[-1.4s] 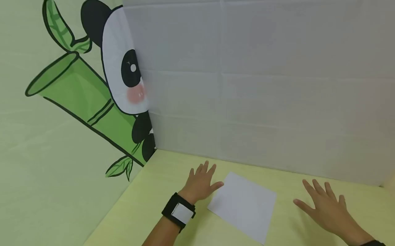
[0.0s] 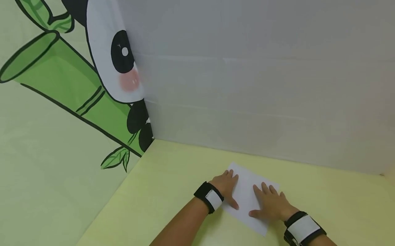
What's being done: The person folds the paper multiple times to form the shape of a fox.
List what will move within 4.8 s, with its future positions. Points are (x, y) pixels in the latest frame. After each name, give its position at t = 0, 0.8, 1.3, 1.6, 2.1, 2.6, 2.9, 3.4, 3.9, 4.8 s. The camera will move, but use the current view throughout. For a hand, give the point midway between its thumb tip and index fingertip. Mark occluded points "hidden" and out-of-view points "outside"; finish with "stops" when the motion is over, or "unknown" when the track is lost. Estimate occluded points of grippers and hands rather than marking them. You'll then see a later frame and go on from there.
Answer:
white sheet of paper: (246, 197) (250, 216) (248, 222) (248, 223) (247, 220) (248, 221) (249, 221) (248, 222) (248, 220) (254, 222)
left hand: (231, 192) (233, 206) (232, 211) (236, 200) (233, 183) (235, 182) (237, 179) (238, 177) (239, 176) (246, 182)
right hand: (245, 200) (246, 223) (244, 230) (244, 231) (244, 232) (244, 233) (244, 233) (246, 234) (252, 229) (263, 235)

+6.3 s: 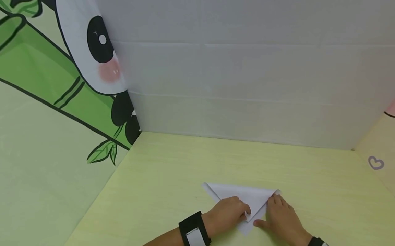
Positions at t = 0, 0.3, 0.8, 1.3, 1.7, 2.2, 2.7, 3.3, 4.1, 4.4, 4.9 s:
left hand: (240, 216) (239, 218) (239, 219) (236, 220) (233, 217) (233, 218) (233, 218) (232, 218) (232, 217) (226, 209) (224, 213)
right hand: (256, 210) (262, 209) (250, 212) (249, 210) (246, 204) (244, 208) (242, 209) (244, 210) (245, 215) stops

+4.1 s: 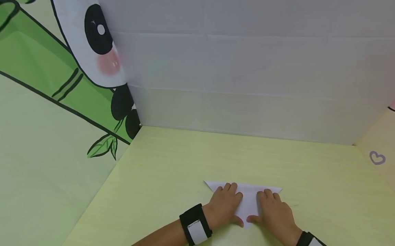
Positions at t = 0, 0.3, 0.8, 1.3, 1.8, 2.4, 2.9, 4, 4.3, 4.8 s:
left hand: (234, 211) (229, 204) (227, 208) stops
right hand: (248, 210) (247, 210) (248, 210) (248, 211) (252, 199) (239, 186) stops

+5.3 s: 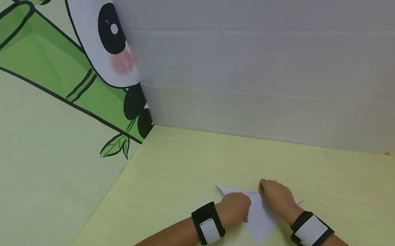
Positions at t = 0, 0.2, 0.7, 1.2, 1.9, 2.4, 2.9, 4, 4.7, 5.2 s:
left hand: (239, 217) (239, 217) (239, 217) (239, 217) (239, 217) (238, 217) (239, 217) (238, 218) (246, 194) (240, 189)
right hand: (254, 192) (256, 193) (265, 195) (276, 196) (291, 199) (296, 201) (272, 193) (258, 220) stops

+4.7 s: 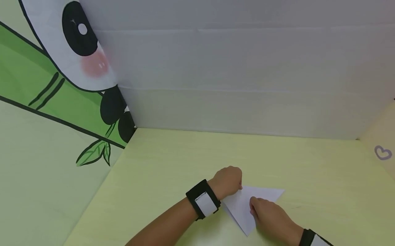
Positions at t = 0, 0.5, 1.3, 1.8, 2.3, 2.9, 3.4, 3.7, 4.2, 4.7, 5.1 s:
left hand: (232, 190) (227, 185) (217, 190) (217, 191) (213, 191) (198, 188) (189, 184) (208, 186) (217, 188) (207, 189) (195, 191)

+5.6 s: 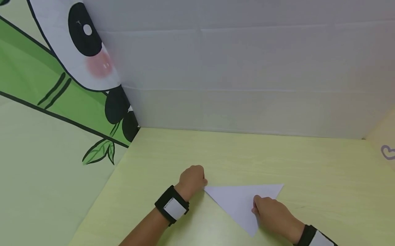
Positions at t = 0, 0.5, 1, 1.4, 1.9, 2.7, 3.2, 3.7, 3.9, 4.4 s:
white sheet of paper: (246, 202) (248, 202) (248, 202) (247, 201) (246, 201) (246, 201) (246, 202) (248, 181) (247, 171) (247, 168)
left hand: (199, 182) (237, 207) (238, 208) (238, 207) (238, 207) (236, 200) (230, 187) (235, 171) (234, 164) (236, 159)
right hand: (248, 210) (248, 209) (247, 210) (246, 210) (241, 199) (241, 198) (243, 197) (251, 173) (250, 164) (249, 159)

